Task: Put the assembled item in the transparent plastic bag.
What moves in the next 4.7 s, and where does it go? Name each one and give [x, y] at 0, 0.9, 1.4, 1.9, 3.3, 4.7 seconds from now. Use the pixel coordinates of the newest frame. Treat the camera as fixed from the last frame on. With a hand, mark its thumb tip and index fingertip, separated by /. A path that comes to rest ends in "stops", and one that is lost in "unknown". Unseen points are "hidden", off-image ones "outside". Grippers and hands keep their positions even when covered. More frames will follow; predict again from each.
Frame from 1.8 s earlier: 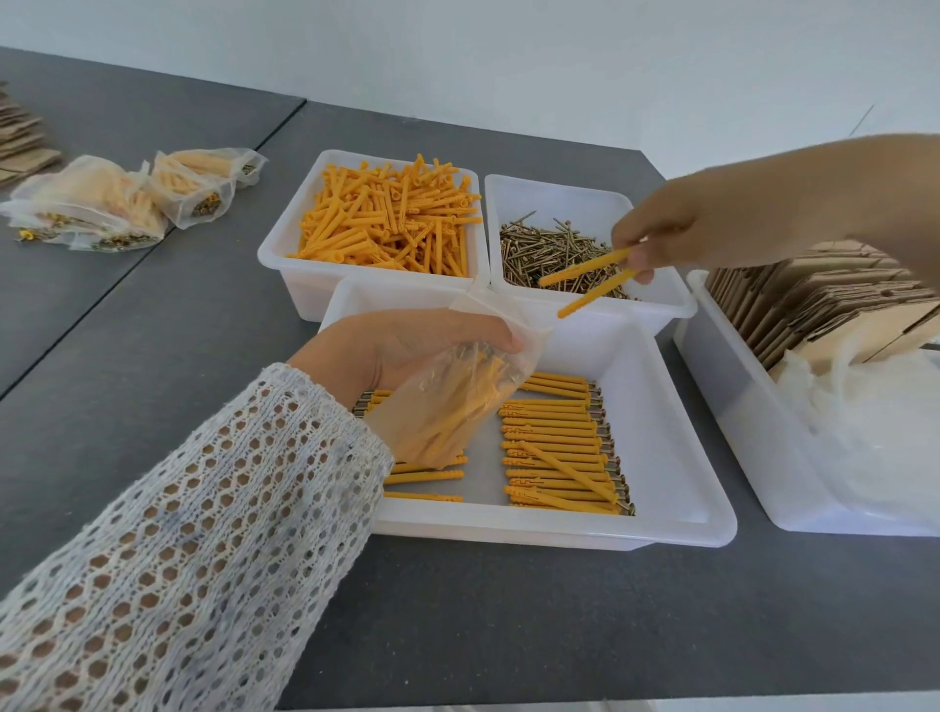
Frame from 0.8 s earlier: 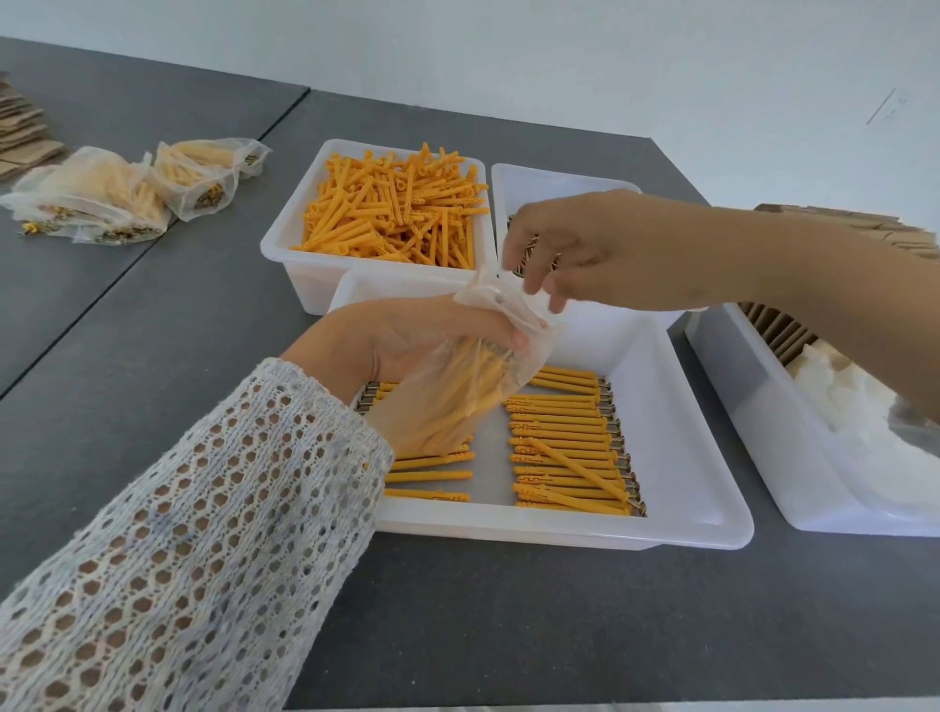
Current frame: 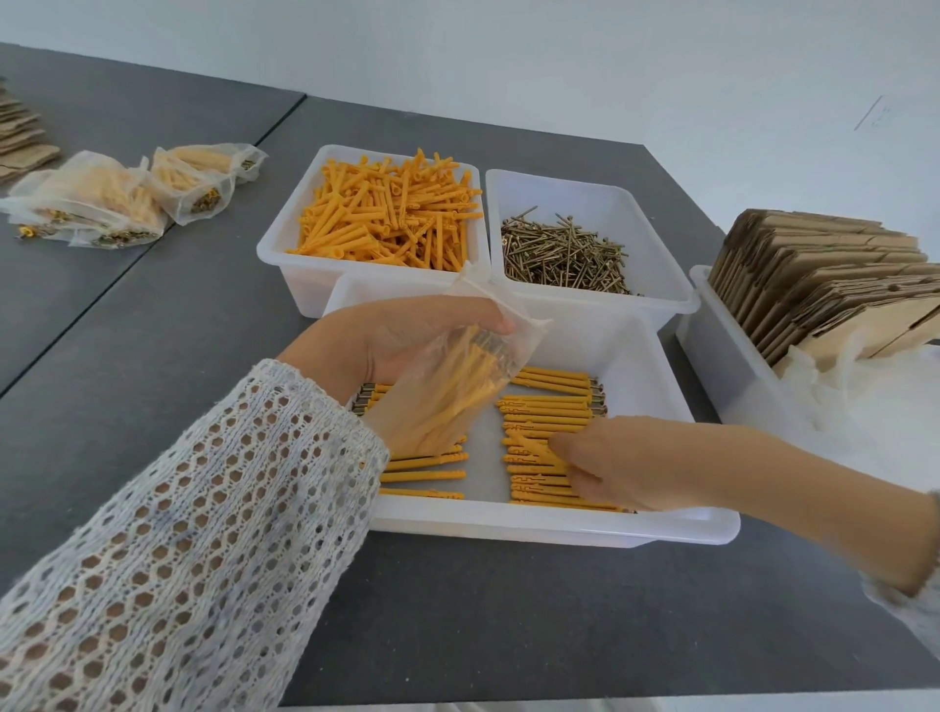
translucent zip bag: [455, 373] [457, 379] [464, 384] [461, 361] [578, 378] [581, 376]
pair of yellow screw anchors: [549, 454] [554, 324] hidden hidden hidden hidden
left hand: [502, 337]/[511, 329] [491, 352]/[520, 336] [500, 348]/[533, 333] [502, 321]/[526, 315] [549, 314]/[547, 306] [558, 294]/[566, 302]
right hand: [553, 478]/[569, 478] [570, 312]/[592, 341] unknown

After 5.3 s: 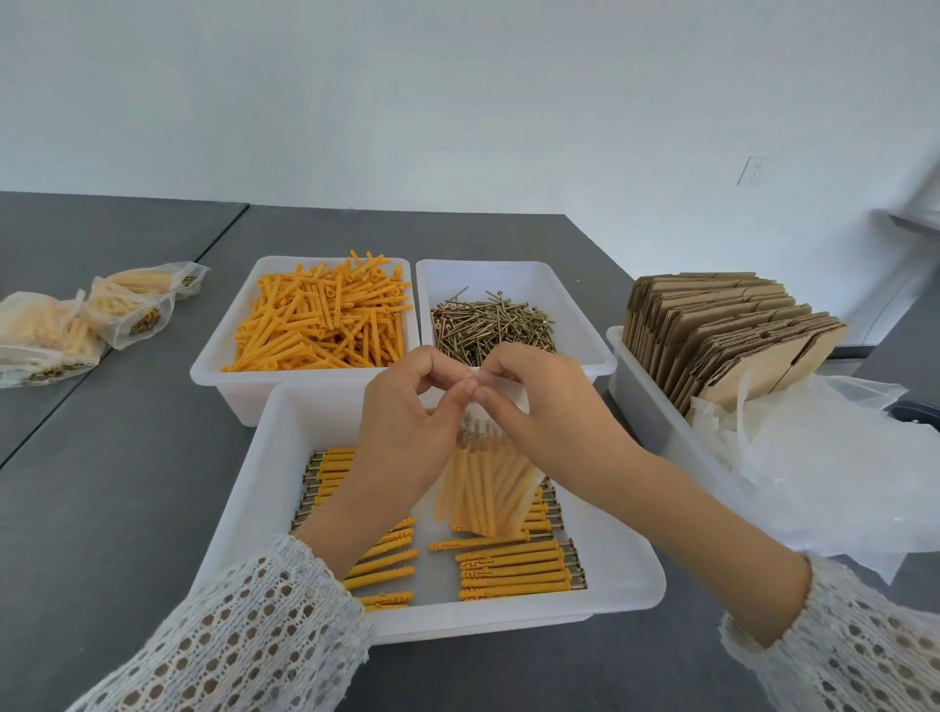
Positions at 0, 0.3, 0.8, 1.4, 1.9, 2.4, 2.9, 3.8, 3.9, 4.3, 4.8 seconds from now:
translucent zip bag: [488, 462] [487, 426] [468, 451] [457, 438] [470, 357] [542, 303] [533, 333] [529, 338] stops
translucent zip bag: hidden hidden hidden hidden hidden hidden [867, 497] [853, 472] [852, 468] [927, 407] [486, 464]
left hand: [470, 379]/[477, 385] [464, 336]/[473, 354] [503, 308]/[481, 366] [417, 292]/[386, 378] [446, 213]/[477, 259] [550, 292]/[528, 253] [547, 340]/[520, 330] [759, 290]/[739, 287] [744, 286]/[716, 281] unknown
right hand: [473, 382]/[482, 391] [511, 363]/[519, 379] [495, 340]/[509, 371] [583, 388]/[603, 428] [504, 364]/[493, 354] [713, 395]/[735, 319] [906, 538]/[906, 530] outside/[927, 464] outside/[932, 462] outside [516, 539]/[542, 568]

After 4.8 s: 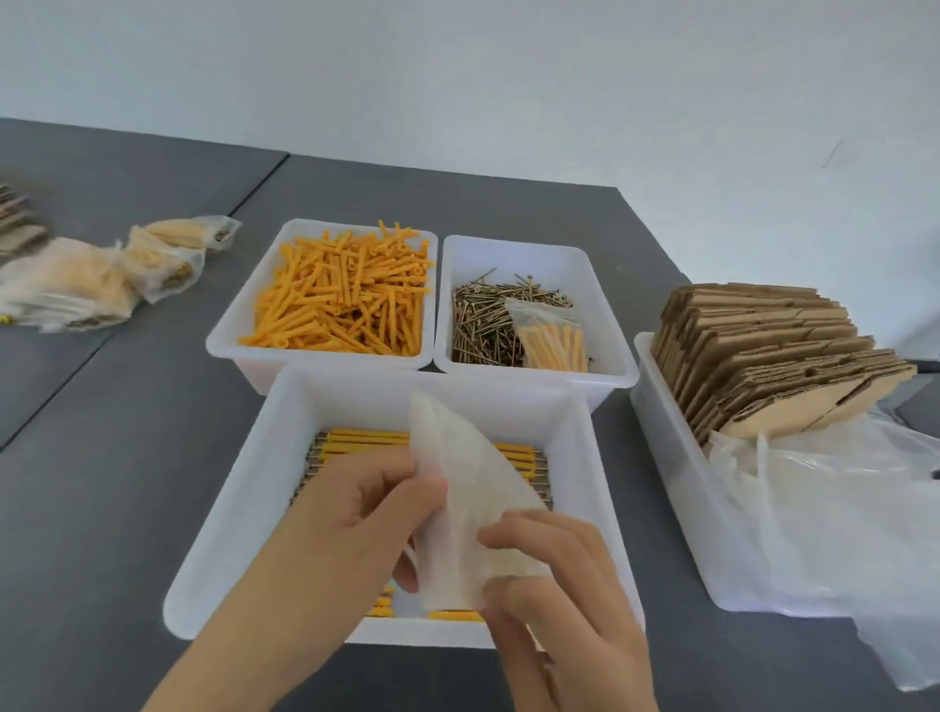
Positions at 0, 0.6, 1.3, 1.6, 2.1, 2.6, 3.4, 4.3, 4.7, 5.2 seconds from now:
translucent zip bag: [467, 499] [404, 462] [428, 488] [380, 469] [448, 494] [412, 495] [392, 474] [387, 482] [372, 466] [370, 481]
pair of yellow screw anchors: hidden hidden hidden hidden hidden [489, 521] [489, 502] [418, 431] hidden hidden
left hand: [459, 468]/[467, 515] [506, 486]/[486, 504] [440, 474]/[393, 519] [484, 547]/[453, 408] [463, 537]/[479, 404] [439, 521]/[441, 418] [453, 470]/[440, 372] [439, 435]/[466, 407] [404, 374]/[436, 396] [417, 393]/[434, 424]
right hand: [486, 584]/[505, 622] [458, 507]/[449, 518] [476, 483]/[479, 503] [424, 476]/[408, 457] [471, 462]/[469, 470] [496, 511]/[496, 476] [497, 511]/[511, 516] [449, 391]/[424, 419] [508, 477]/[509, 470] [517, 499]/[513, 490]

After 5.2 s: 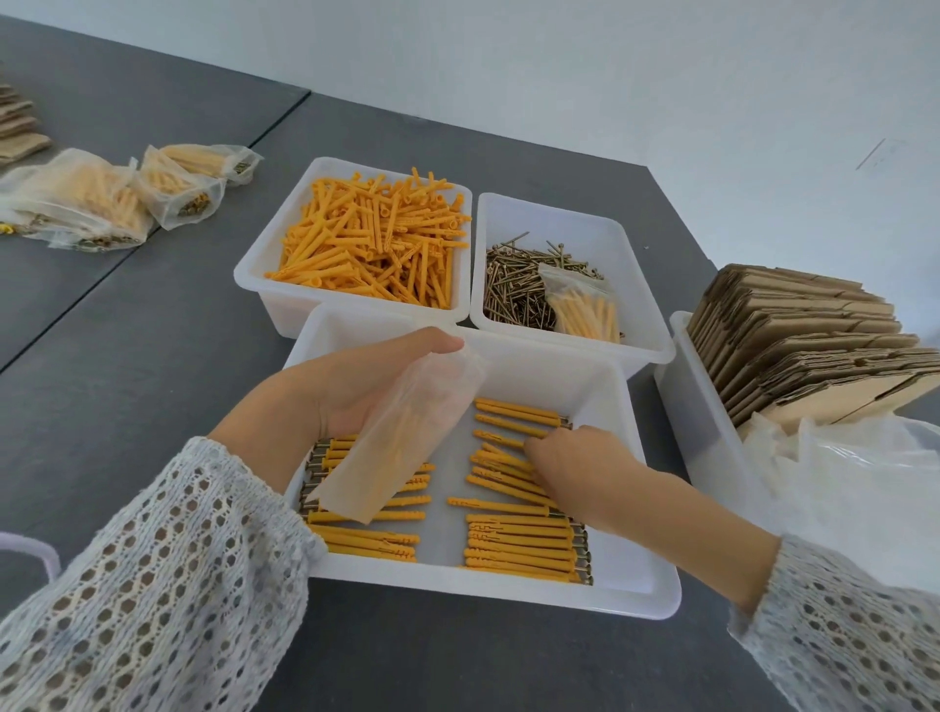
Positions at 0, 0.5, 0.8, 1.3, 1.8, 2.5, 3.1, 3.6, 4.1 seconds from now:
translucent zip bag: [404, 430] [405, 442] [416, 441] [422, 443] [422, 441] [419, 439] [435, 413] [418, 449] [420, 456]
pair of yellow screw anchors: [514, 460] [549, 351] [483, 368] hidden hidden hidden hidden hidden hidden
pair of yellow screw anchors: hidden [511, 487] [511, 487] [511, 487] [503, 458] [455, 385] hidden hidden hidden
pair of yellow screw anchors: hidden hidden hidden hidden hidden [515, 477] [515, 477] [504, 459] [491, 378]
left hand: [464, 343]/[476, 377] [472, 365]/[481, 399] [493, 389]/[499, 397] [476, 371]/[494, 392] [476, 360]/[489, 387] [482, 366]/[504, 370] [474, 340]/[520, 330] [483, 369]/[500, 397] [488, 381]/[520, 395]
right hand: [541, 464]/[537, 455] [604, 338]/[577, 352] [517, 346]/[490, 367] [532, 482]/[550, 481] [541, 465]/[542, 476] [495, 338]/[464, 357] [533, 483]/[545, 459] [545, 464]/[533, 453] [542, 335]/[515, 357]

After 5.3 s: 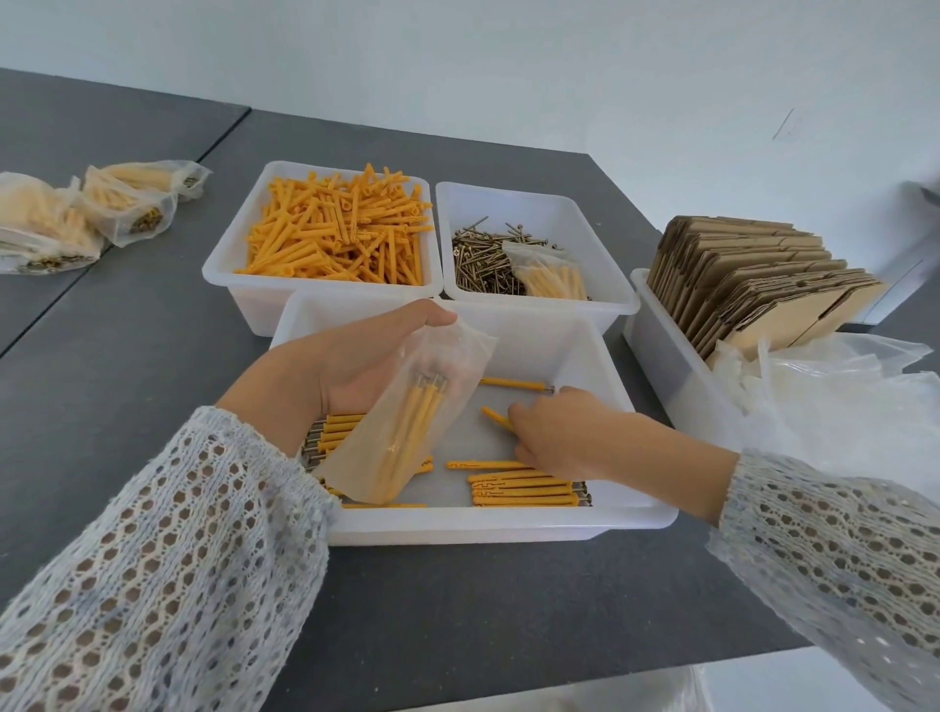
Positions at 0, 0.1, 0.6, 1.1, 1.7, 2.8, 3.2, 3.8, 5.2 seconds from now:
pair of yellow screw anchors: [505, 421] [503, 419] [524, 289] [467, 362] hidden hidden hidden hidden hidden
pair of yellow screw anchors: [499, 470] [499, 470] [499, 470] [499, 470] [499, 470] [512, 475] [498, 439] [513, 285] hidden
pair of yellow screw anchors: hidden hidden hidden hidden hidden hidden [531, 493] [531, 493] [516, 467]
left hand: [460, 323]/[476, 351] [455, 320]/[474, 349] [474, 329]/[485, 348] [470, 338]/[511, 334] [473, 342]/[498, 337] [459, 322]/[492, 336] stops
right hand: [514, 432]/[529, 429] [515, 428]/[530, 429] [559, 276]/[560, 304] [482, 324]/[485, 341] [468, 327]/[440, 335] [546, 464]/[550, 467] [535, 444]/[534, 440] [568, 240]/[563, 265] [537, 469]/[549, 455]

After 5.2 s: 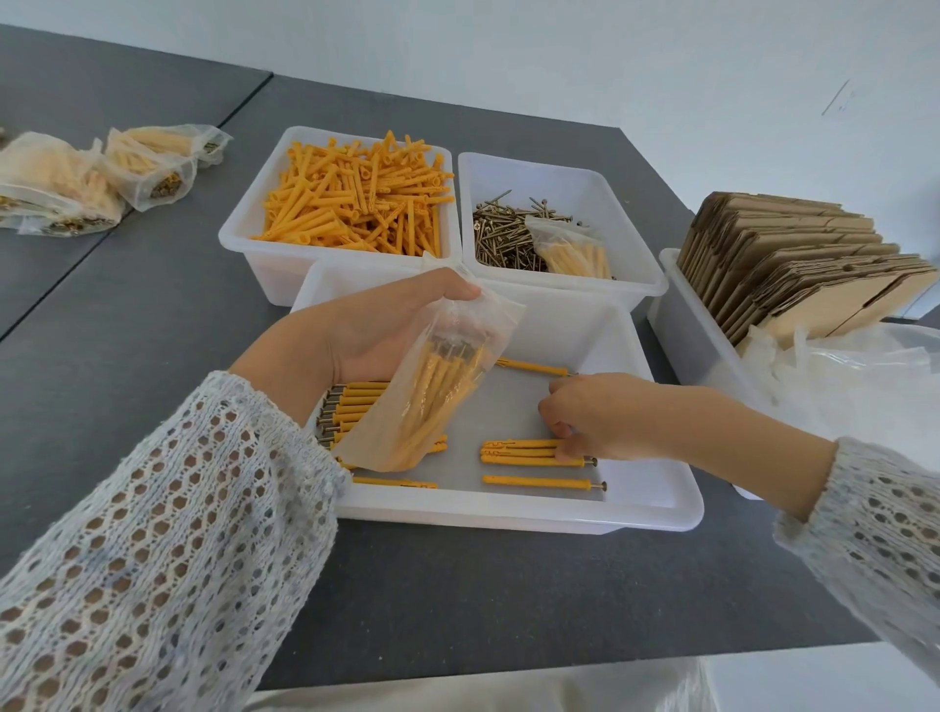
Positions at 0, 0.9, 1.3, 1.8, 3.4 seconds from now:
pair of yellow screw anchors: [529, 448] [552, 354] [499, 292] hidden hidden
right hand: [551, 452]/[564, 437] [617, 342]/[611, 369] [542, 266]/[546, 296] [537, 258]/[515, 287] [609, 265]/[601, 298]

